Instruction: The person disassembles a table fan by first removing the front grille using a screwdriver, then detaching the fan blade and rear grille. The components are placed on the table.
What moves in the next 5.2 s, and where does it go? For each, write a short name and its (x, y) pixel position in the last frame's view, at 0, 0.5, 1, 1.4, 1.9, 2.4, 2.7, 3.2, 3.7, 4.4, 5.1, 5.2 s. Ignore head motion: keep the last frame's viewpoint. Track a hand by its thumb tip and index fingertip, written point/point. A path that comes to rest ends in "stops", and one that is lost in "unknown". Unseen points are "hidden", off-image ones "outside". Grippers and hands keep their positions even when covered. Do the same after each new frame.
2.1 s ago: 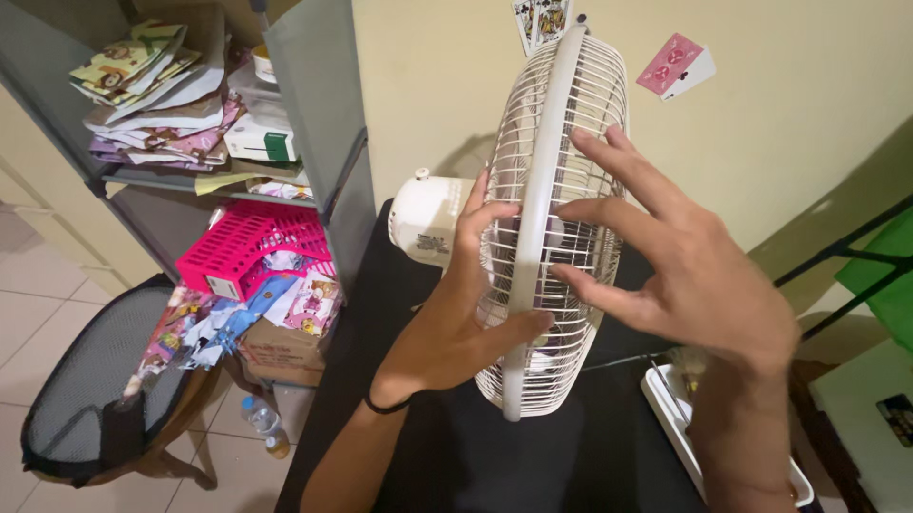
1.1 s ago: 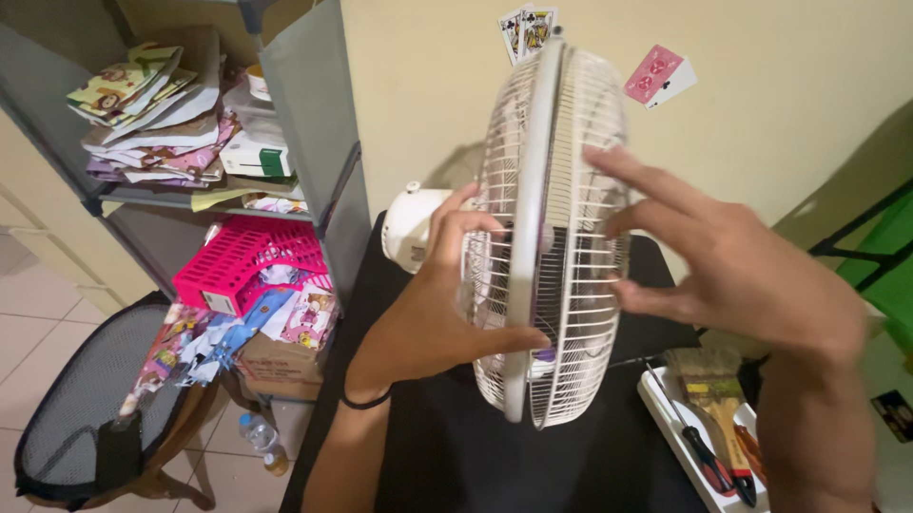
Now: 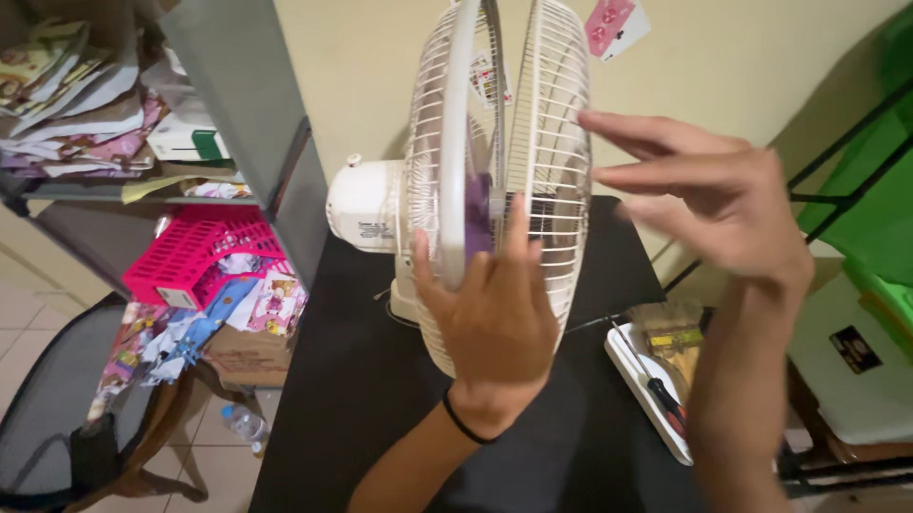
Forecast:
white wire front fan grille: (551, 178) (555, 179) (579, 189) (634, 201) (712, 250) (724, 313) (737, 295) (770, 250) (674, 202) (529, 152) (390, 123) (388, 119)
left hand: (538, 244)/(520, 197) (518, 250)/(504, 201) (560, 239)/(532, 197) (606, 253)/(585, 217) (646, 421)/(640, 353) (594, 426)/(623, 420) (592, 395)/(612, 391) (674, 422)/(685, 345) (390, 432)/(405, 404) (350, 183)/(359, 170) (390, 231)/(367, 195) (384, 232)/(368, 202)
right hand: (629, 205)/(612, 165) (547, 204)/(518, 206) (558, 196)/(522, 199) (604, 194)/(564, 195) (690, 235)/(686, 216) (814, 196)/(816, 171) outside (887, 301)/outside (777, 220)/(833, 208) (620, 113)/(611, 78) (507, 92)/(502, 84) (503, 99)/(500, 94)

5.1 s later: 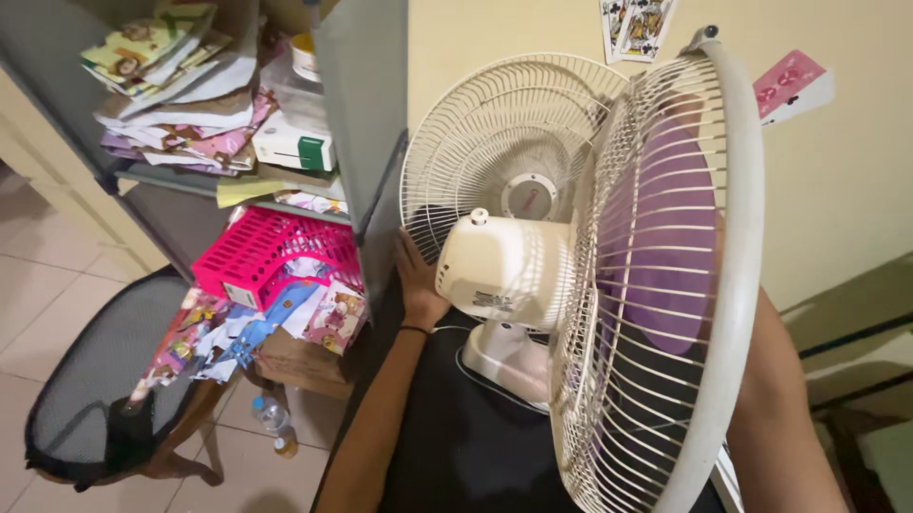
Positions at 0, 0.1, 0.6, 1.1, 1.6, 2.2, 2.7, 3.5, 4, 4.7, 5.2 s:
white wire front fan grille: (521, 178) (519, 173) (526, 180) (524, 186) (527, 210) (598, 333) (598, 333) (598, 333) (598, 333) (598, 333) (511, 278)
white table fan with purple blades: (592, 278) (592, 278) (592, 278) (592, 278) (592, 278) (572, 316) (578, 325) (611, 339) (661, 361) (699, 376) (677, 349)
left hand: (466, 269)/(449, 229) (460, 270)/(448, 235) (458, 291)/(436, 250) (460, 288)/(429, 250) (448, 297)/(426, 264) (534, 381)/(485, 322) (533, 356)/(497, 315) (549, 369)/(488, 334) (557, 393)/(527, 363) (576, 445)/(570, 416) (490, 367)/(503, 346)
right hand: (624, 132)/(619, 122) (617, 138)/(613, 132) (653, 170)/(657, 182) (656, 222)/(645, 223) (639, 255)/(647, 233) (596, 421)/(581, 365) (590, 439)/(605, 387) (591, 442)/(614, 400) (540, 449)/(584, 381) (570, 436)/(585, 415) (574, 435)/(588, 425)

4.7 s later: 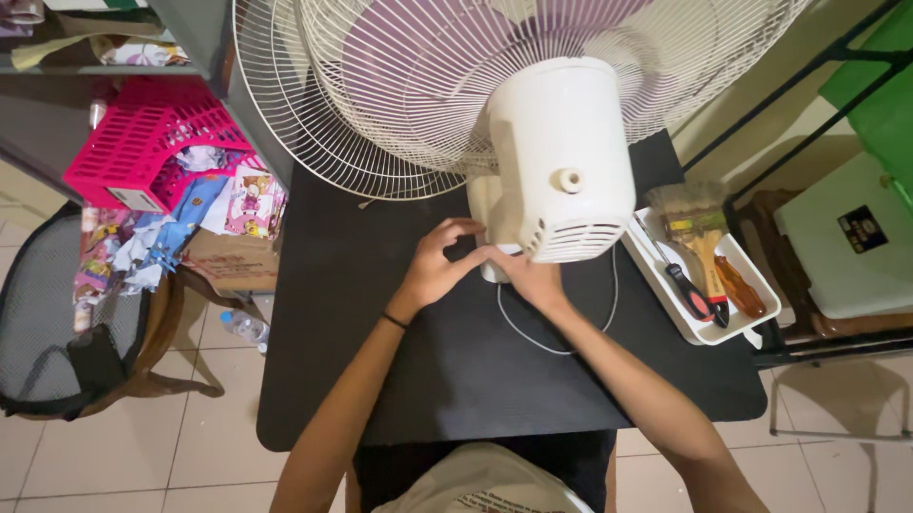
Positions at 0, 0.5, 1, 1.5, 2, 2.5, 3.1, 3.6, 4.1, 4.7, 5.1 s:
white wire front fan grille: (371, 64) (366, 70) (382, 60) (395, 59) (393, 54) (393, 56) (392, 63) (393, 50) (398, 46) (391, 51) (380, 49)
white table fan with purple blades: (542, 107) (552, 115) (579, 117) (615, 125) (626, 104) (626, 106) (632, 121) (648, 129) (672, 151) (656, 173) (593, 123)
left hand: (488, 253)/(480, 228) (411, 210)/(421, 187) (409, 198)/(413, 187) (420, 200)/(415, 195) (419, 199)/(416, 188) (421, 204)/(420, 186) (418, 217)/(421, 186) (432, 197)/(431, 176) (427, 209)/(422, 178) (436, 197)/(426, 182) (410, 199)/(422, 189)
right hand: (488, 250)/(502, 231) (497, 254)/(513, 244) (559, 246)/(566, 192) (582, 223)/(590, 193) (595, 194)/(598, 165) (598, 196)/(600, 167) (601, 211)/(605, 183) (599, 216)/(603, 189) (637, 235)/(644, 209) (667, 244)/(676, 218) (636, 196)/(645, 173)

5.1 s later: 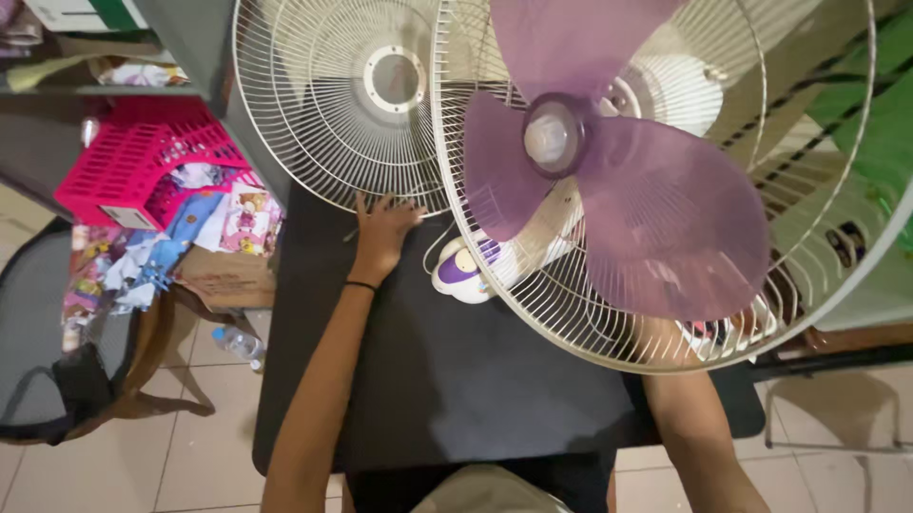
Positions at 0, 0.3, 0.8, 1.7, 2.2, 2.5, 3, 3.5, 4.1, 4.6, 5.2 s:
white wire front fan grille: (388, 80) (394, 79) (394, 81) (393, 80) (401, 48) (402, 68) (394, 119) (382, 137) (395, 149) stops
white table fan with purple blades: (592, 150) (580, 136) (579, 131) (578, 144) (587, 149) (587, 147) (577, 139) (559, 134) (568, 140) (584, 144) (599, 136)
left hand: (414, 221)/(425, 211) (424, 221)/(436, 218) (424, 225)/(432, 217) (427, 232)/(437, 224) (420, 206)/(441, 186) (430, 223)/(436, 214) (434, 255)/(444, 243) (445, 270)/(441, 237) (503, 295)/(490, 263) (527, 315)/(515, 259) (541, 307)/(528, 255)
right hand: (634, 218)/(641, 195) (614, 188)/(621, 168) (606, 174)/(613, 157) (615, 203)/(623, 187) (622, 206)/(630, 192) (625, 205)/(633, 191) (627, 178)/(637, 166) (740, 186)/(762, 174) (514, 321)/(523, 313) (521, 287)/(555, 290) (535, 277)/(560, 279)

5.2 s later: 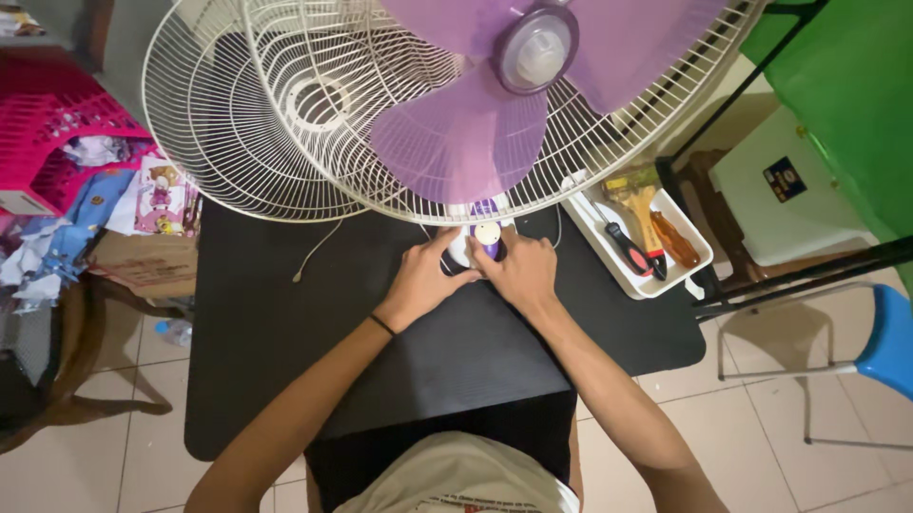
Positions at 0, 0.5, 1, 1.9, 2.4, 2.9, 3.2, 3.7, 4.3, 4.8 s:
white table fan with purple blades: (521, 83) (527, 82) (522, 83) (543, 44) stops
left hand: (477, 276)/(461, 221) (485, 282)/(467, 219) (486, 276)/(473, 221) (486, 262)/(471, 213) (486, 262)/(472, 215) (492, 210)/(491, 197) (489, 61)/(477, 77) (513, 76)/(495, 63) (487, 134)/(481, 87) (494, 128)/(476, 94)
right hand: (469, 244)/(497, 244) (475, 238)/(510, 243) (484, 252)/(507, 251) (606, 284)/(613, 277) (617, 273)/(625, 270) (599, 41)/(617, 58) (612, 19)/(631, 36) (476, 252)/(485, 229) (498, 362)/(490, 347) (571, 83)/(571, 89)

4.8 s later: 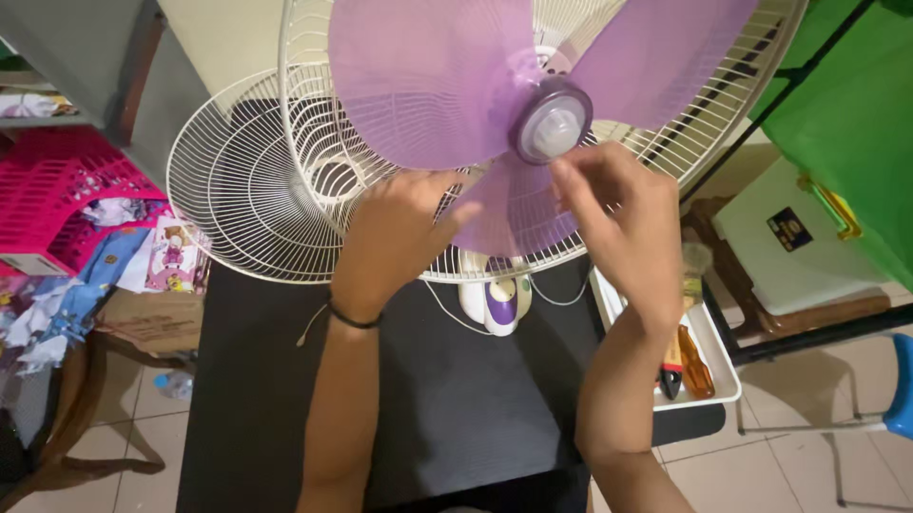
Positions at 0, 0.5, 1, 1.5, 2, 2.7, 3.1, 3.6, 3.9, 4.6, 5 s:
left hand: (484, 205)/(466, 171) (485, 188)/(479, 157) (473, 177)/(484, 155) (472, 176)/(479, 153) (478, 178)/(479, 155) (472, 182)/(485, 155) (466, 175)/(474, 150) (481, 194)/(471, 152) (484, 194)/(474, 151) (483, 182)/(476, 147) (484, 198)/(485, 146)
right hand: (554, 168)/(556, 171) (532, 140)/(578, 124) (537, 136)/(570, 124) (528, 139)/(573, 106) (526, 122)/(572, 116) (532, 115)/(580, 134) (527, 117)/(575, 111) (525, 143)/(569, 105) (535, 154)/(563, 108) (537, 150)/(565, 99) (545, 141)/(574, 99)

